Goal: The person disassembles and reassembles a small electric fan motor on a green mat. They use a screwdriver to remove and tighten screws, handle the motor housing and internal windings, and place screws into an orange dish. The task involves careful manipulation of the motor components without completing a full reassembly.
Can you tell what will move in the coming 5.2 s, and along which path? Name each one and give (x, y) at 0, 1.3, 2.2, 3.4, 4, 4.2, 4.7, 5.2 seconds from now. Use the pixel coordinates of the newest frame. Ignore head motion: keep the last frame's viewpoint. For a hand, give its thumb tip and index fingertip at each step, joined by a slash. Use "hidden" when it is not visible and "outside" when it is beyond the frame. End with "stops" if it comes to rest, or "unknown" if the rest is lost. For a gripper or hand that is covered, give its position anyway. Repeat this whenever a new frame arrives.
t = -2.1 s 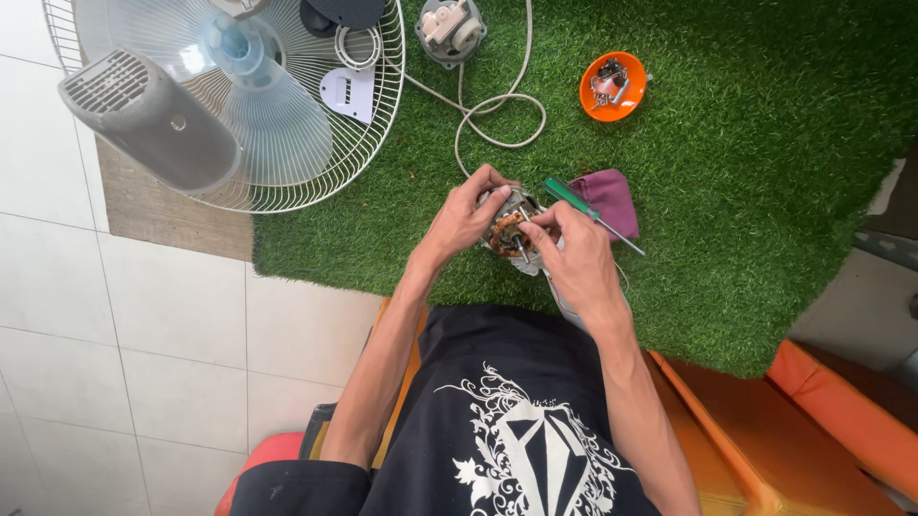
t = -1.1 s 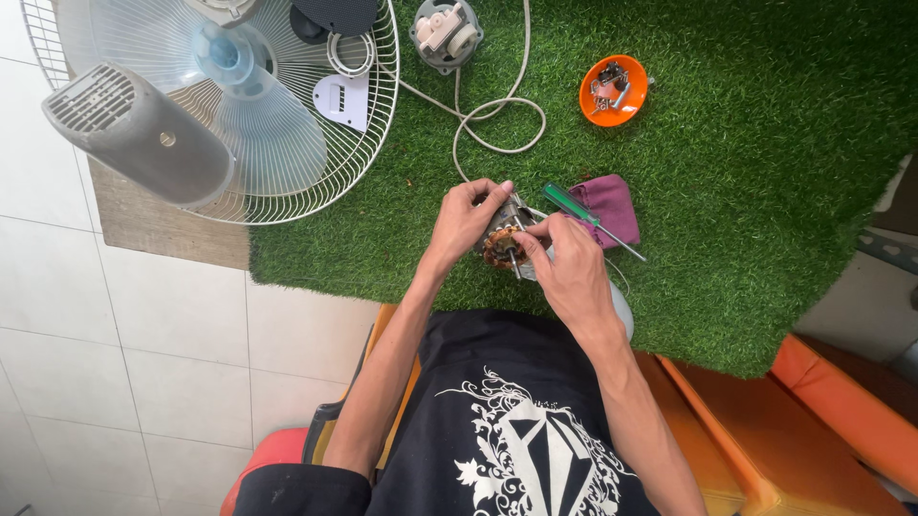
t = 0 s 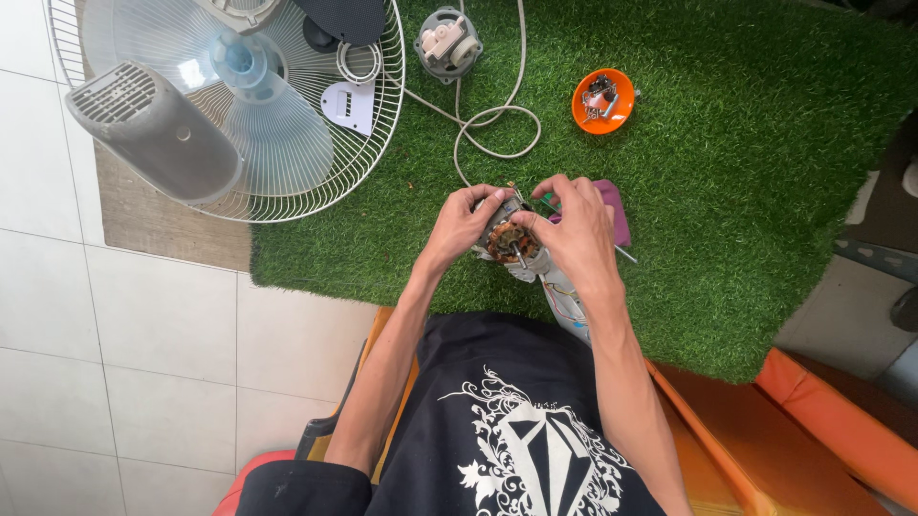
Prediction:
fan motor with copper windings: (511, 235) (503, 232) (497, 222) (487, 206) (492, 205) (500, 202) (498, 198) (548, 191)
long metal bolt: hidden hidden (492, 218) (478, 209) (485, 203) (476, 208) (488, 200) (502, 191)
left hand: (503, 193)/(512, 195) (500, 200)/(508, 193) (490, 204)/(499, 205) (476, 224)/(469, 220) (480, 217)/(473, 207) (463, 209)/(468, 208) (454, 192)/(467, 191) (495, 198)/(498, 198)
right hand: (516, 219)/(541, 197) (512, 210)/(525, 213) (489, 236)/(500, 228) (481, 223)/(497, 199) (490, 216)/(505, 193) (508, 199)/(526, 180) (508, 193)/(522, 161) (579, 163)/(551, 157)

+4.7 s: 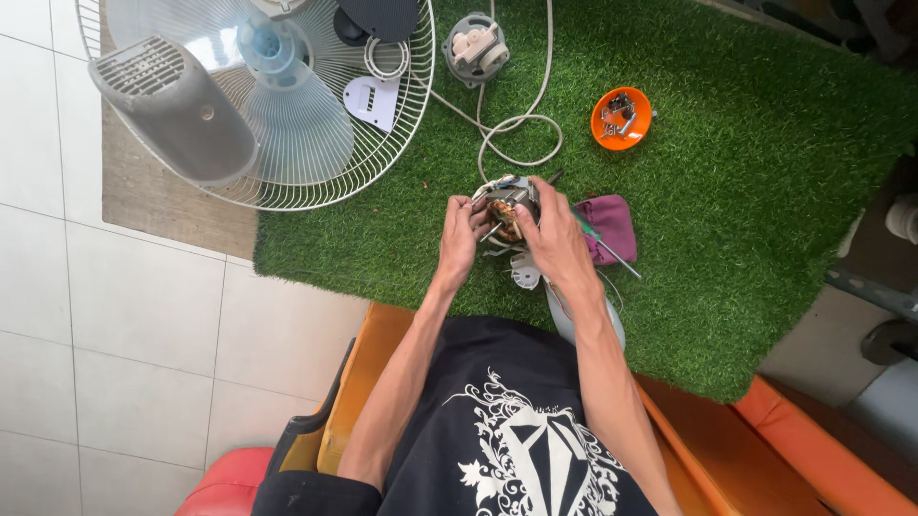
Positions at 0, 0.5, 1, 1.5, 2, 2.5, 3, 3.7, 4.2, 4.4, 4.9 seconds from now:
fan motor with copper windings: (509, 212) (558, 209) (540, 219) (536, 218) (531, 220) (503, 217) (527, 222) (544, 227) (564, 231) (575, 227) (582, 217)
green-handled screwdriver: (594, 235) (594, 235) (594, 235) (594, 235) (594, 235) (594, 235) (594, 235) (660, 202) (707, 224) (646, 161) (642, 153)
long metal bolt: (500, 214) (519, 205) (504, 212) hidden hidden hidden hidden hidden hidden hidden hidden
left hand: (465, 202)/(477, 203) (511, 212)/(513, 212) (502, 218)/(495, 215) (509, 209)/(497, 209) (506, 200)/(496, 187) (467, 196)/(486, 185) (500, 208)/(501, 189) (527, 213)/(524, 202) (555, 220)/(547, 206) (564, 217)/(554, 206) (596, 211)/(584, 197)
right hand: (522, 208)/(537, 178) (592, 184)/(564, 177) (567, 198)/(550, 192) (565, 198)/(550, 195) (563, 202)/(549, 199) (532, 205)/(531, 194) (573, 198)/(562, 192) (702, 194)/(725, 191) (700, 193)/(712, 183) (627, 156)/(629, 148) (607, 139)/(611, 129)

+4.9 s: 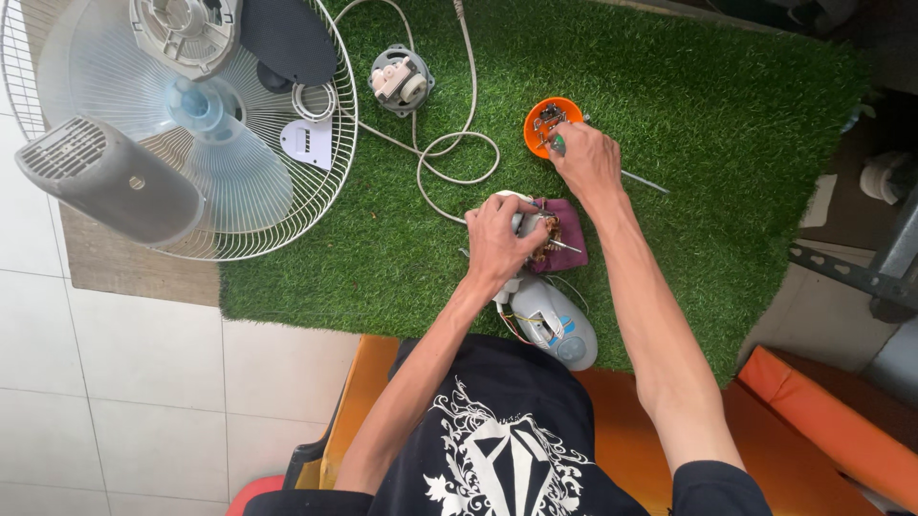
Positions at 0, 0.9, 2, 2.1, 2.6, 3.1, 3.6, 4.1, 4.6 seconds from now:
green-handled screwdriver: (588, 158) (565, 205) (565, 226) (565, 224) (567, 217) (569, 213) (573, 213) stops
left hand: (543, 226)/(530, 213) (525, 199)/(526, 196) (518, 198)/(514, 195) (520, 197)/(516, 193) (520, 199)/(513, 197) (522, 207)/(520, 197) (521, 200)/(521, 190) (522, 194)/(505, 182) (522, 198)/(516, 187)
right hand: (554, 147)/(556, 136) (537, 207)/(542, 196) (545, 215)/(551, 207) (544, 213)/(551, 206) (545, 208)/(552, 200) stops

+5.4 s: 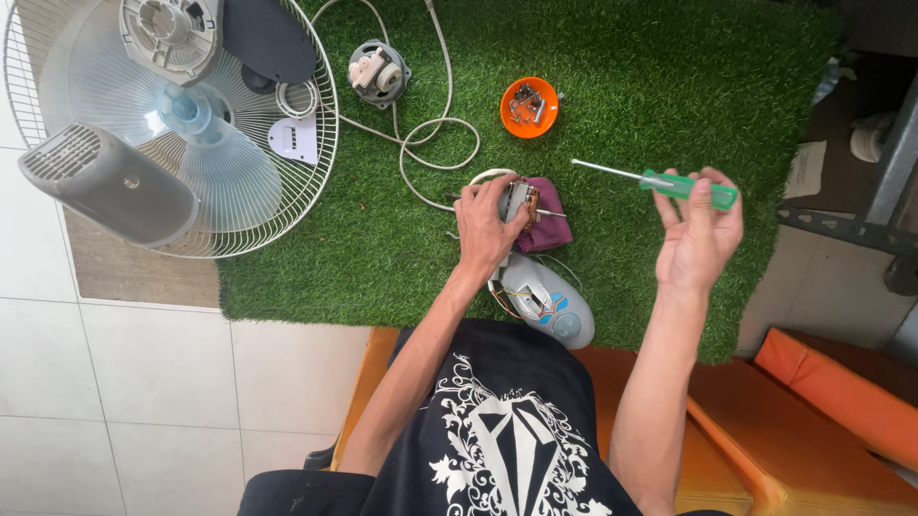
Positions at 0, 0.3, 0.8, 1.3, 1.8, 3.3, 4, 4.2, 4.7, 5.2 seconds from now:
green-handled screwdriver: (656, 181) (611, 201) stops
left hand: (526, 208)/(515, 177) (526, 208)/(515, 179) (528, 208)/(515, 179) (527, 209)/(515, 179) (525, 208)/(513, 178) (522, 210)/(509, 178) (516, 208)/(509, 184) (505, 189)/(510, 176) stops
right hand: (699, 184)/(700, 177) (657, 198)/(662, 198) (654, 201)/(658, 200) (661, 202)/(663, 201) (645, 205)/(657, 195) (631, 207)/(646, 199) (641, 199)/(646, 207) (633, 218)/(658, 200) (651, 202)/(661, 202) (647, 196)/(658, 190)

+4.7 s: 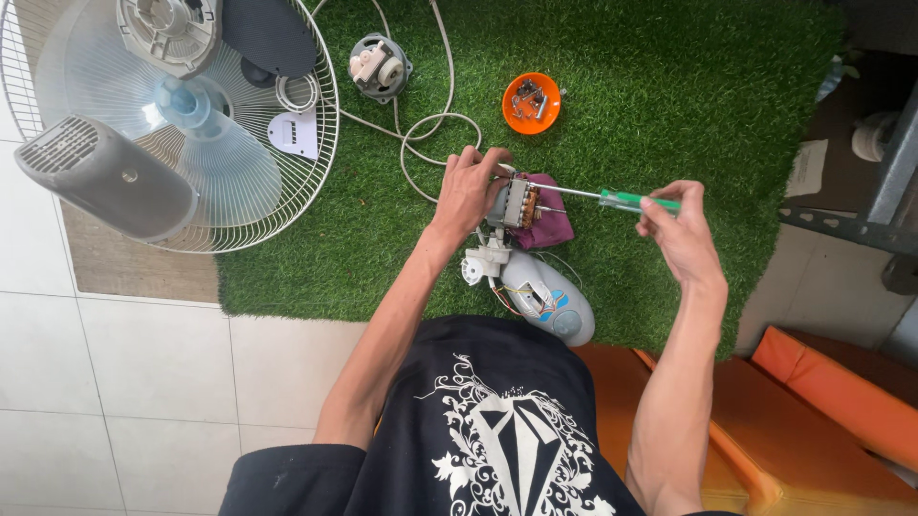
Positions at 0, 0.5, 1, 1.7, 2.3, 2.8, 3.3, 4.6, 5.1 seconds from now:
right hand: (650, 195)/(660, 196) (645, 189)/(656, 183) (644, 190)/(653, 184) (643, 190)/(669, 170) (652, 192)/(657, 192) (642, 191)/(658, 183) (642, 198)/(669, 173) (639, 200)/(657, 191) (637, 185)/(641, 192)

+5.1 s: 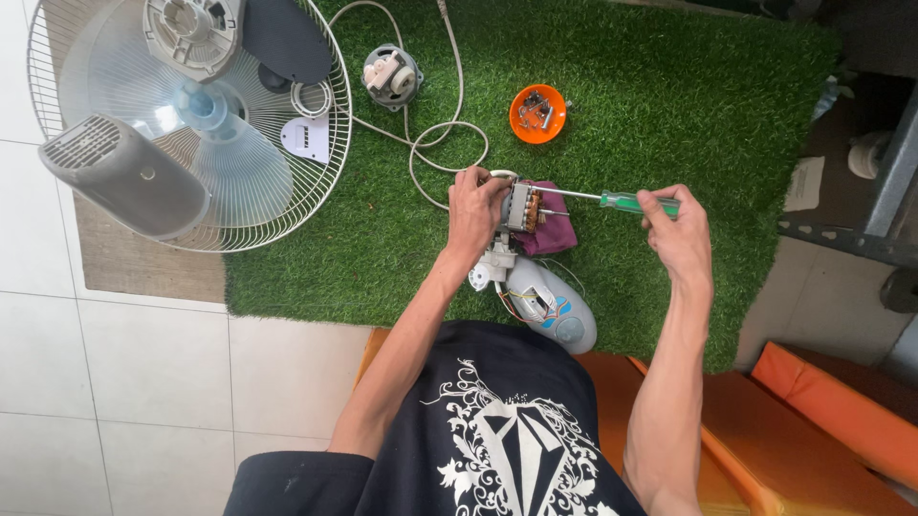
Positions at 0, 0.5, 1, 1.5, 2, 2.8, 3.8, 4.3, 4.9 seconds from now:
right hand: (642, 196)/(646, 202) (637, 192)/(655, 193) (638, 198)/(656, 189) (639, 192)/(656, 184) (637, 188)/(659, 175) (632, 184)/(652, 189) (635, 180)/(654, 170) (634, 177)/(651, 188) (630, 195)/(650, 187)

